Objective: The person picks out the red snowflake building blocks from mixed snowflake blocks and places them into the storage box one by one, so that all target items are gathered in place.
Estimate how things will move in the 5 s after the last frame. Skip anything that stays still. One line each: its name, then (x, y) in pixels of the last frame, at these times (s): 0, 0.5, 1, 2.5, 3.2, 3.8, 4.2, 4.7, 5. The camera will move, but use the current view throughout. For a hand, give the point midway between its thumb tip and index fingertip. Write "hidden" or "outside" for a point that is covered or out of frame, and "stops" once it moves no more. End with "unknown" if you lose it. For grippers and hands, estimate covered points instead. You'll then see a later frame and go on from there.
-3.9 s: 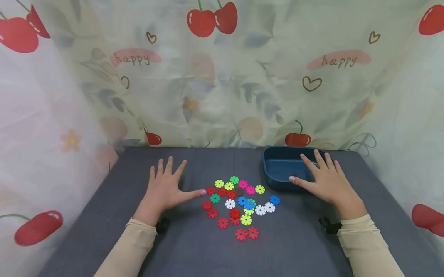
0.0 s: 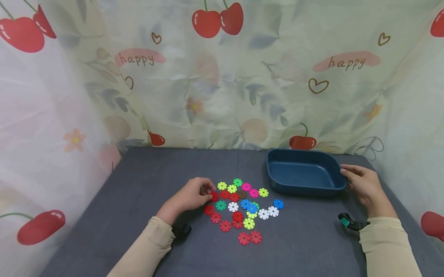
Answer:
red snowflake block: (214, 197) (216, 197) (235, 190) hidden (280, 182) stops
left hand: (214, 193) (217, 193) (233, 185) (269, 170) (239, 173) (225, 186) (226, 191) (227, 193) (228, 195)

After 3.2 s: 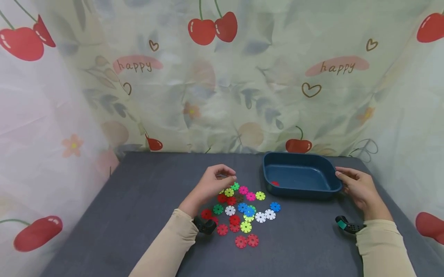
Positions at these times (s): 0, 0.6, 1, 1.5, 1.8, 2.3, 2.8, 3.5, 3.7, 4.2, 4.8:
red snowflake block: (222, 199) (222, 199) (222, 199) (222, 199) (224, 200) (226, 201) (229, 198) (260, 178) (267, 179) (276, 181) (286, 184)
left hand: (235, 175) (221, 189) (223, 194) (224, 196) (225, 197) (224, 197) (229, 194) (258, 174) (264, 175) (269, 175) (262, 172)

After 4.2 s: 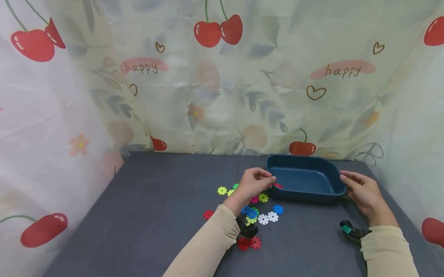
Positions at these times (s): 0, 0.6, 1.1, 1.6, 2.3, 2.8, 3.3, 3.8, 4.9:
red snowflake block: (279, 183) (290, 186) stops
red snowflake block: (236, 203) (236, 203) (236, 203) (236, 203) (236, 203) (237, 203) (235, 201) (234, 199) (260, 184)
left hand: (272, 176) (266, 174) (242, 181) (238, 196) (238, 198) (238, 199) (237, 198) (236, 198) (261, 182)

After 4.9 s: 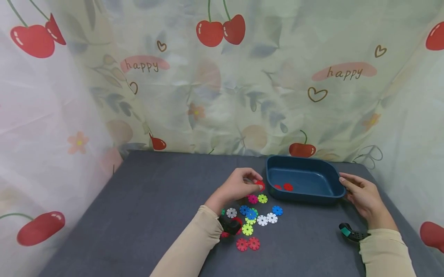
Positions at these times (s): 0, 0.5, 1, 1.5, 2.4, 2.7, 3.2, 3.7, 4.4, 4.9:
red snowflake block: (260, 185) (266, 176) hidden hidden hidden hidden hidden hidden hidden hidden
left hand: (261, 183) (266, 173) (268, 174) (262, 173) (222, 192) (212, 200) (209, 208) (209, 212) (209, 212) (214, 206)

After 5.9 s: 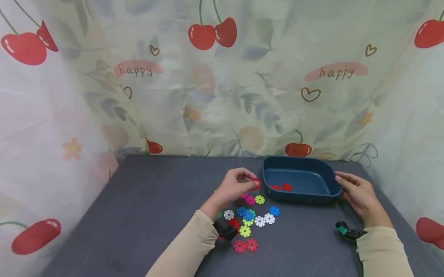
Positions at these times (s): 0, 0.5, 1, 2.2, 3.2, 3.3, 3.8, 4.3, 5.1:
red snowflake block: (256, 184) (269, 182) (275, 187) stops
red snowflake block: (212, 226) (212, 226) (212, 226) (212, 226) (212, 226) (212, 226) (212, 228) (210, 226) (213, 213)
left hand: (256, 180) (268, 175) (269, 175) (230, 190) (215, 215) (216, 217) (216, 224) (216, 225) (217, 209)

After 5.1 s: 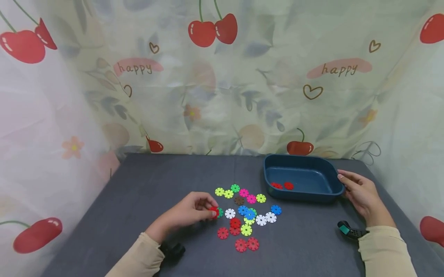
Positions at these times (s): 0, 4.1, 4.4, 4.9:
left hand: (218, 208) (227, 223) (228, 227) (226, 229)

